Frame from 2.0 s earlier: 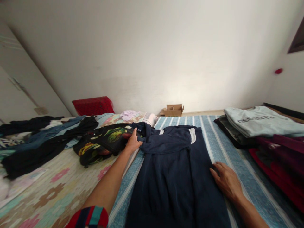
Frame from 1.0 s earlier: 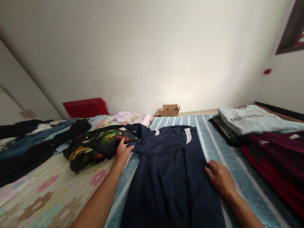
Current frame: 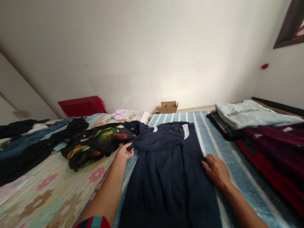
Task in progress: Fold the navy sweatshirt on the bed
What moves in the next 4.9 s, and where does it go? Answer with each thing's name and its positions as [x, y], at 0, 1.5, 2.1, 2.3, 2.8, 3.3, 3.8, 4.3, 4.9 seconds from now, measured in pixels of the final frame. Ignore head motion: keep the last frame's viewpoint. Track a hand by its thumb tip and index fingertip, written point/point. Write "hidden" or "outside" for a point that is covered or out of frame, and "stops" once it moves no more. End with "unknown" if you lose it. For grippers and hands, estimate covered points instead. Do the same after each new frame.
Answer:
navy sweatshirt: [166, 169] [168, 165] [168, 164] [168, 162] [169, 158] [170, 156] [171, 154] [173, 153] [173, 152]
left hand: [133, 143]/[131, 143] [185, 165]/[189, 162] [191, 176]/[191, 173] [190, 179]/[190, 174] [184, 149]/[185, 148] [175, 129]/[179, 127] [176, 126]/[178, 127] [180, 126]/[179, 124] [180, 125]/[179, 125]
right hand: [203, 161]/[203, 158] [203, 158]/[203, 155] [194, 161]/[193, 158] [193, 162]/[192, 160] [194, 170]/[193, 162] [193, 166]/[193, 161] [196, 163]/[196, 159] [198, 170]/[192, 162] [201, 178]/[191, 172]

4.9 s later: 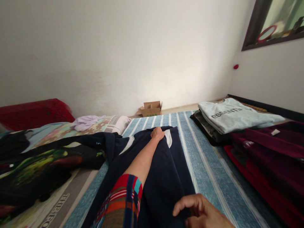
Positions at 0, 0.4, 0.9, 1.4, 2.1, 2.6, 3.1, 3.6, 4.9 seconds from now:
navy sweatshirt: [152, 177] [153, 180] [153, 185] [152, 190] [152, 199] [150, 208] [150, 211] [150, 207] [151, 202]
left hand: [163, 134]/[162, 133] [163, 134]/[162, 133] [171, 148]/[165, 141] [175, 159]/[168, 150] unknown
right hand: outside/[175, 220] [184, 222]/[176, 211] [182, 227]/[180, 215] outside/[180, 218] [184, 215]/[185, 211] outside outside outside outside/[162, 222]

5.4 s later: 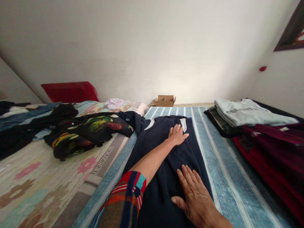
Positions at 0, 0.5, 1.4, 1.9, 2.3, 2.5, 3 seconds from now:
navy sweatshirt: [167, 163] [167, 163] [167, 169] [166, 169] [164, 167] stops
left hand: [189, 134]/[183, 130] [187, 130]/[181, 128] [127, 187]/[126, 184] [126, 184]/[125, 187] [124, 181]/[124, 188] stops
right hand: [172, 199]/[177, 173] [173, 200]/[177, 174] [175, 201]/[179, 174] [175, 200]/[179, 172] [168, 205]/[164, 183] [159, 216]/[157, 190] [155, 225]/[155, 195]

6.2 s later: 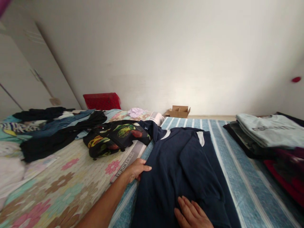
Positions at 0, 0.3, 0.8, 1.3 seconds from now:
left hand: [152, 170]/[151, 170] [149, 180]/[148, 178] [152, 177]/[149, 178] [155, 166]/[151, 168]

